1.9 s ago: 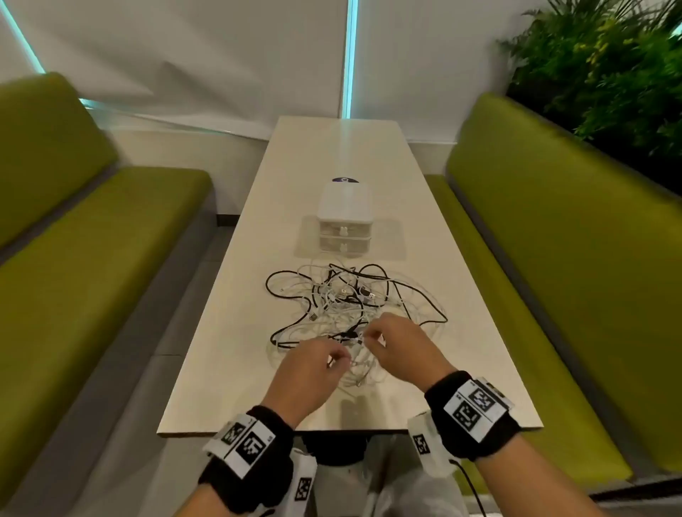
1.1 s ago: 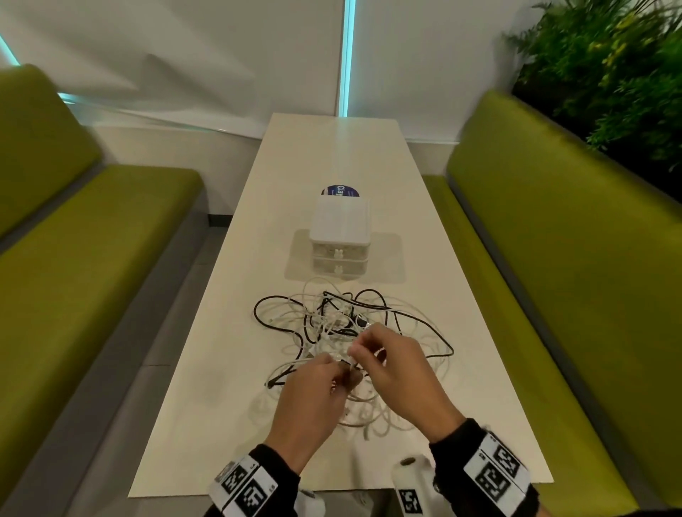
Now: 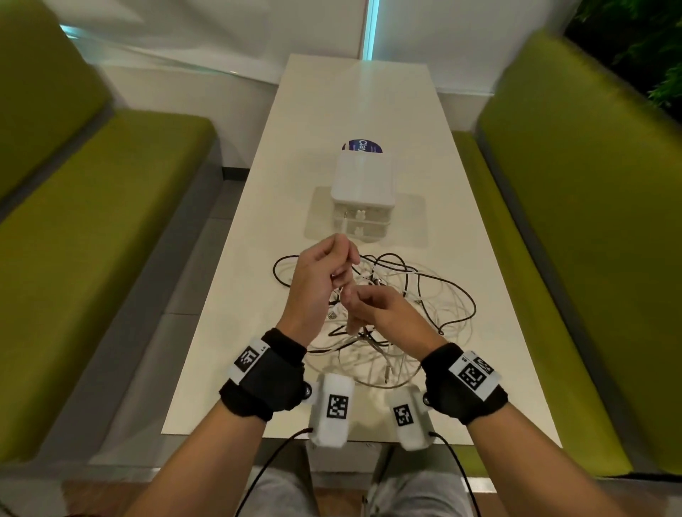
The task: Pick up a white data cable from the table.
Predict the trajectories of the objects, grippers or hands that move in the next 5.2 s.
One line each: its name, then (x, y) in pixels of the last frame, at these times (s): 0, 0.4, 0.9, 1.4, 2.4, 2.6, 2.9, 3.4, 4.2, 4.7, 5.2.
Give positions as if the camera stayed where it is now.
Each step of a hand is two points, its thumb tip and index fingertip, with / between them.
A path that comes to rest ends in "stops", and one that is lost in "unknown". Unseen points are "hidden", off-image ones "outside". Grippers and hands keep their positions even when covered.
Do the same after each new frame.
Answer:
white data cable: (345, 272) (313, 232) (344, 283) (311, 250) (323, 294) (318, 284) (346, 304) (319, 278) (341, 306) (305, 277) (352, 323)
left hand: (344, 236)/(351, 264) (304, 190)/(320, 216) (358, 279)/(341, 304) (308, 210)/(310, 258) (325, 280)/(309, 305) (313, 272)/(313, 277) (349, 307)/(348, 306) (319, 269)/(315, 292) (336, 305)/(333, 320) (288, 276)/(300, 279) (341, 317)/(350, 315)
right hand: (342, 294)/(353, 322) (336, 295)/(352, 324) (354, 293)/(347, 308) (355, 289)/(373, 321) (350, 323)/(365, 346) (345, 306)/(361, 330) (351, 317)/(350, 330) (351, 306)/(360, 320) (355, 321)/(368, 336) (359, 318)/(370, 338) (354, 329)/(352, 332)

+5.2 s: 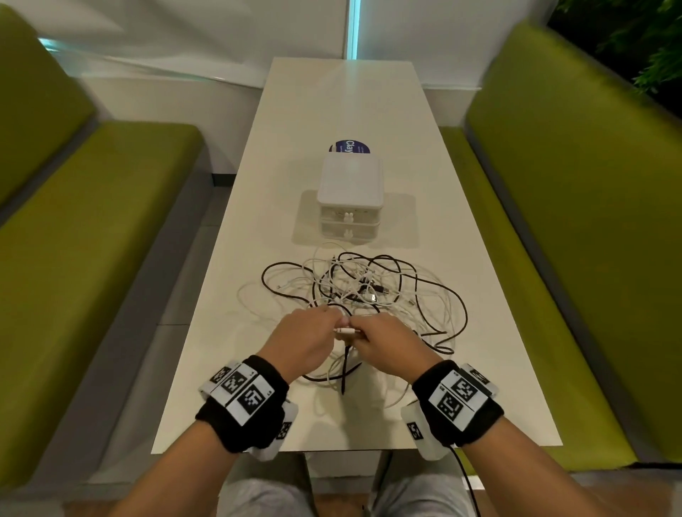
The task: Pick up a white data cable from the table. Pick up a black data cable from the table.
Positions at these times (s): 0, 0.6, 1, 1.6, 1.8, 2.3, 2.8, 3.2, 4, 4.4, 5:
white data cable: (343, 329) (299, 300) (346, 331) (313, 297) (339, 317) (314, 296) (254, 302) (247, 316) (226, 301) (174, 293) (151, 297)
left hand: (331, 324)/(341, 321) (274, 303)/(290, 308) (331, 327)/(347, 310) (292, 300)/(323, 284) (325, 315)/(341, 312) (306, 300)/(320, 308) (321, 301)/(355, 272) (344, 331)/(322, 338) (317, 306)/(329, 306) (210, 288)/(216, 290) (142, 297)/(157, 297)
right hand: (345, 335)/(344, 338) (353, 318)/(367, 335) (355, 328)/(347, 328) (341, 314)/(356, 332) (347, 320)/(354, 333) (341, 314)/(357, 332) (344, 312)/(355, 331) (344, 343)/(368, 355) (327, 306)/(332, 308) (294, 312)/(296, 305) (283, 298)/(284, 305)

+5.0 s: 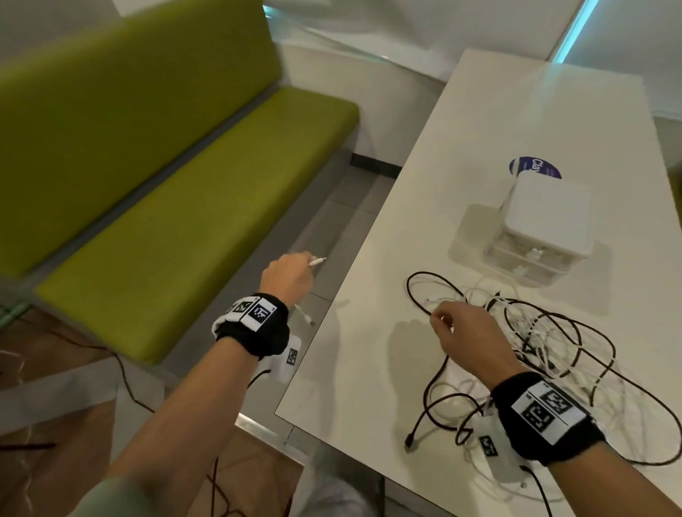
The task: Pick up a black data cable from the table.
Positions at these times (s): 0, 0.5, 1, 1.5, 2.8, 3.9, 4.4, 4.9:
white data cable: (309, 267) (391, 285) (472, 285) (410, 325) (463, 301) (473, 319) (393, 257) (386, 315)
white data cable: hidden (439, 314) (496, 291) (512, 313) (472, 325) (487, 333) (441, 291) (493, 325)
left hand: (304, 265)/(313, 267) (407, 273)/(417, 307) (504, 284)/(512, 307) (540, 302)/(508, 315) (481, 301)/(475, 329) (490, 320)/(474, 339) (407, 241)/(422, 273) (495, 320)/(500, 339)
right hand: (437, 319)/(434, 327) (451, 314)/(443, 306) (493, 291)/(486, 293) (507, 325)/(508, 308) (464, 344)/(480, 370) (482, 336)/(497, 365) (479, 337)/(498, 368) (492, 326)/(488, 348)

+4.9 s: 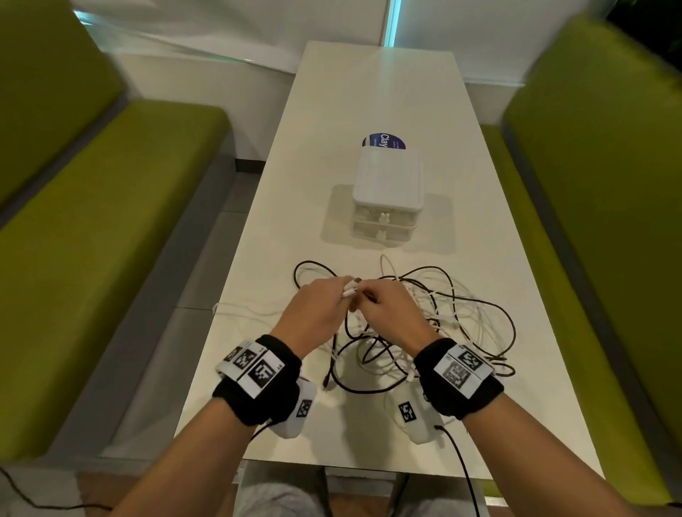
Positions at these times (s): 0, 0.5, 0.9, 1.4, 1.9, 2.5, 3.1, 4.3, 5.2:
white data cable: (250, 312) (268, 227) (271, 232) (249, 314) (253, 253) (245, 313) (228, 266) (170, 307) (113, 305)
white data cable: (352, 290) (314, 261) (311, 262) (346, 296) (294, 320) (298, 275) (303, 260) (261, 260) (199, 249)
left hand: (351, 285)/(359, 300) (305, 213)/(291, 251) (279, 218)/(296, 213) (328, 283)/(347, 291) (251, 252)/(262, 264) (341, 298)/(341, 300) (290, 247)/(300, 262) (269, 244)/(281, 262) (194, 262)/(200, 268)
right hand: (352, 291)/(353, 312) (340, 296)/(360, 323) (343, 285)/(349, 314) (339, 310)/(345, 332) (356, 295)/(353, 316) (346, 300)/(340, 313) (362, 300)/(371, 317) (365, 309)/(358, 306) (307, 298)/(306, 274)

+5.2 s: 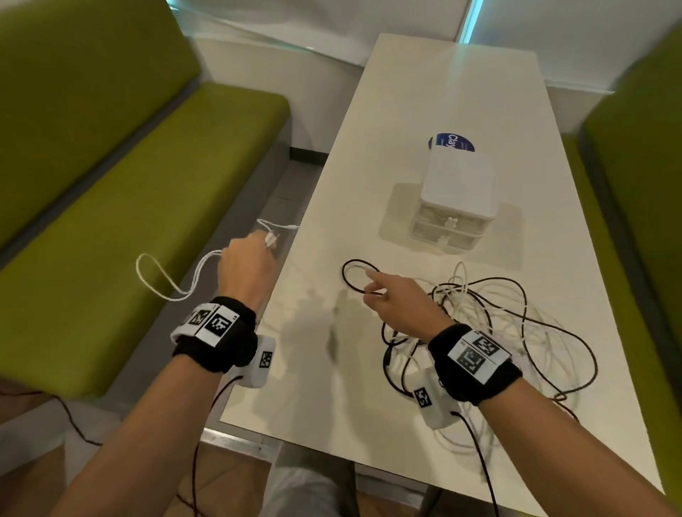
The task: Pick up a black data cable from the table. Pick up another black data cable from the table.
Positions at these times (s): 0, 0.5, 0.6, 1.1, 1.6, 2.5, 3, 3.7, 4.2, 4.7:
white data cable: (186, 275) (205, 270) (245, 263) (283, 290) (298, 314) (294, 312) (296, 315) (311, 309) (332, 213) (305, 302)
white data cable: (266, 232) (233, 234) (246, 237) (347, 276) (305, 317) (302, 313) (301, 315) (316, 309) (334, 213) (310, 302)
black data cable: (524, 318) (524, 318) (524, 318) (524, 318) (524, 318) (408, 325) (408, 302) (409, 293) (398, 277) (411, 300)
left hand: (261, 245)/(265, 251) (231, 236)/(244, 241) (248, 232)/(262, 248) (359, 264)/(364, 294) (387, 315)/(383, 336) (391, 290)/(397, 306) (401, 308)/(398, 313) (431, 267)/(415, 311) (354, 187)/(400, 234) (441, 303)/(397, 316)
right hand: (365, 294)/(364, 270) (351, 298)/(345, 295) (353, 299)/(348, 299) (388, 299)/(372, 301) (414, 348)/(395, 342) (402, 322)/(396, 319) (410, 298)/(414, 302) (408, 293)/(408, 296) (409, 301)/(437, 334) (408, 314)/(418, 331)

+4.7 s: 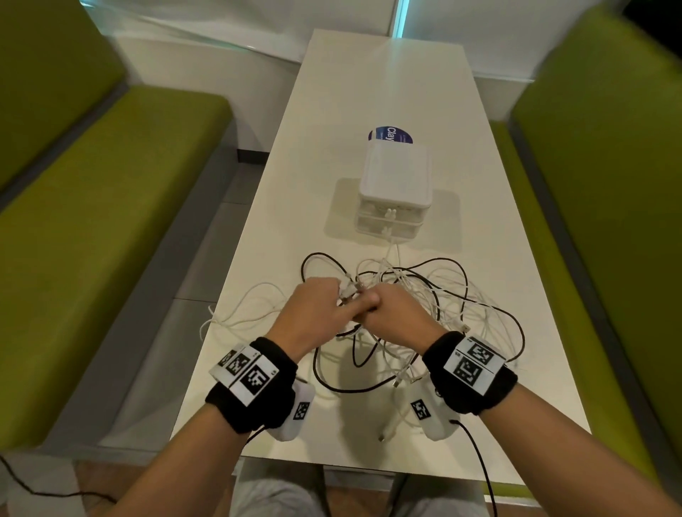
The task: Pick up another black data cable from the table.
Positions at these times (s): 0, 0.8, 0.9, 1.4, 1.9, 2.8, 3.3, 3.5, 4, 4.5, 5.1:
white data cable: (245, 309) (246, 233) (261, 240) (238, 302) (231, 302) (230, 306) (292, 255) (272, 248) (239, 316) (219, 308) (237, 309)
white data cable: (250, 309) (247, 233) (262, 240) (243, 302) (235, 302) (234, 306) (293, 255) (273, 248) (244, 316) (222, 308) (242, 309)
black data cable: (360, 293) (319, 255) (325, 253) (322, 288) (323, 272) (291, 247) (311, 258) (299, 252) (271, 255) (255, 250) (258, 254)
left hand: (379, 294)/(344, 311) (257, 228)/(273, 236) (269, 231)/(283, 238) (353, 282)/(334, 306) (320, 259)/(332, 245) (307, 285)/(328, 255) (281, 258)/(298, 267) (263, 251)/(279, 253) (329, 304)/(350, 297) (273, 263)/(293, 254) (319, 291)/(332, 292)
right hand: (355, 308)/(364, 324) (365, 290)/(376, 322) (361, 294)/(376, 324) (348, 311)/(375, 328) (359, 294)/(373, 320) (354, 302)/(372, 327) (361, 294)/(377, 319) (364, 293)/(379, 320) (358, 299)/(370, 324) (367, 306)/(380, 330) (356, 308)/(367, 326)

